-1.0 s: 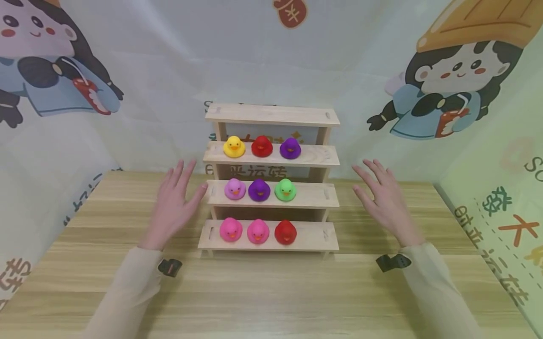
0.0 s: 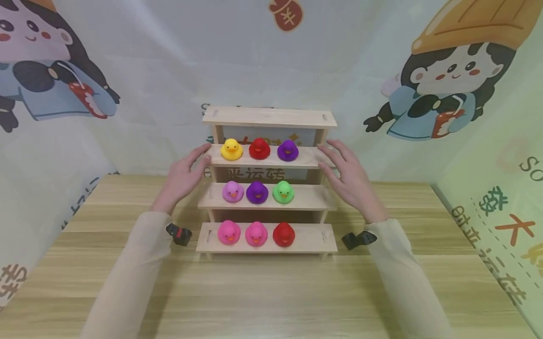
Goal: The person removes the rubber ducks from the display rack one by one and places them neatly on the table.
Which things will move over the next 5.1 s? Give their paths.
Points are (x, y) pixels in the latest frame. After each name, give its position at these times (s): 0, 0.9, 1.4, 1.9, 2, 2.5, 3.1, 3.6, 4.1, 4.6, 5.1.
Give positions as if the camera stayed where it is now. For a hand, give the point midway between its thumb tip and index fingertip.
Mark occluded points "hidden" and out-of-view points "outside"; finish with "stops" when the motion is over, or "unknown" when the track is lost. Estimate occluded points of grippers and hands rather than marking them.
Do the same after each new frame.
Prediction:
purple rubber duck: (288, 151) (288, 151) (288, 151) (292, 152) (294, 153) (304, 155) (319, 157) (329, 159) (341, 162) (355, 167) (359, 181)
right hand: (310, 157) (281, 147) (278, 149) (282, 149) (284, 149) (294, 152) (309, 154) (319, 157) (331, 159) (343, 164) (347, 178)

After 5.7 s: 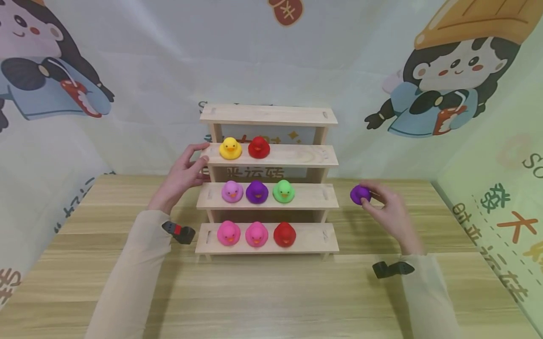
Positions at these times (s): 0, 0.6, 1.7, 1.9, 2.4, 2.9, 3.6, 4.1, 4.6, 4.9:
purple rubber duck: (361, 195) (357, 207) (355, 214) stops
right hand: (347, 191) (345, 203) (346, 209) (346, 203) (340, 190) (336, 176) (318, 159) (292, 150) (273, 144) (263, 141)

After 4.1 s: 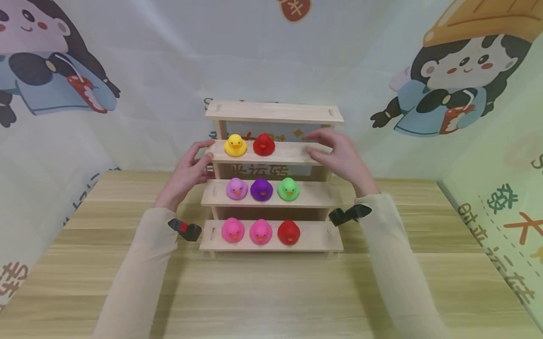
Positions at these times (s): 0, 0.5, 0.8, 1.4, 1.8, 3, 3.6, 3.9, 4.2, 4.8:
red rubber duck: (264, 145) (264, 145) (264, 145) (264, 145) (265, 147) (289, 148) (310, 150) (321, 150) (334, 149) (357, 151)
right hand: (297, 147) (279, 142) (268, 139) (258, 144) (258, 145) (281, 146) (302, 149) (312, 148) (324, 147) (345, 150)

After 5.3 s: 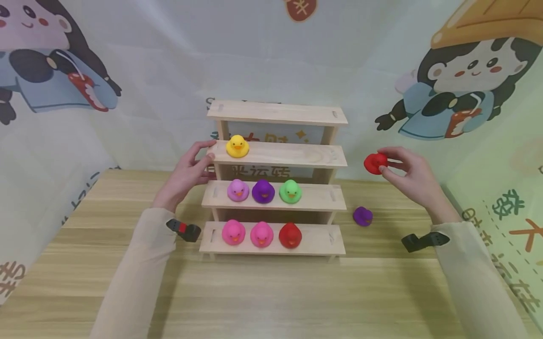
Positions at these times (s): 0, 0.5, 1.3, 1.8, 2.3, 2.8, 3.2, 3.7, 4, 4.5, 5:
red rubber duck: (376, 164) (385, 175) (388, 196) (389, 205) (386, 214) (384, 217) stops
right hand: (364, 161) (374, 173) (376, 193) (377, 202) (376, 210) (374, 214) (373, 214) (372, 213) (376, 207) (370, 191) (361, 178)

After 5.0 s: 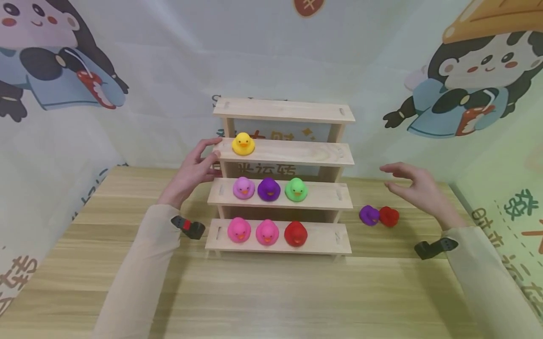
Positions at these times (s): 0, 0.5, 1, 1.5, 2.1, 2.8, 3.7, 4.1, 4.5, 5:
yellow rubber duck: (243, 144) (243, 144) (243, 144) (243, 144) (243, 144) (243, 144) (243, 144) (244, 146) (247, 148) (258, 150)
right hand: (368, 177) (359, 164) (342, 154) (325, 148) (295, 145) (267, 146) (238, 142) (238, 143) (241, 145) (251, 147)

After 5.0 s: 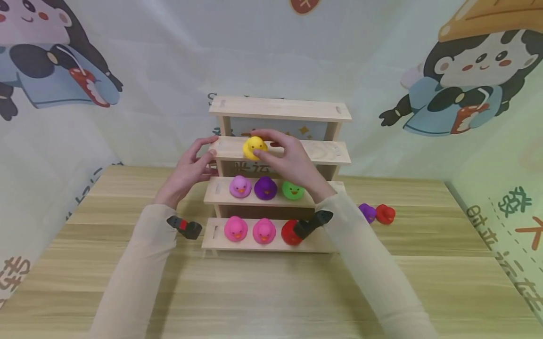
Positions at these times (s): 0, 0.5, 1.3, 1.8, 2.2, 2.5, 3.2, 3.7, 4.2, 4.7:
yellow rubber duck: (255, 149) (270, 150) (296, 151) (318, 154) (336, 156) (350, 159) (385, 168) (399, 174) (403, 185) (407, 197)
right hand: (248, 145) (263, 147) (289, 147) (309, 150) (327, 153) (340, 156) (372, 164) (385, 170) (389, 180) (393, 193)

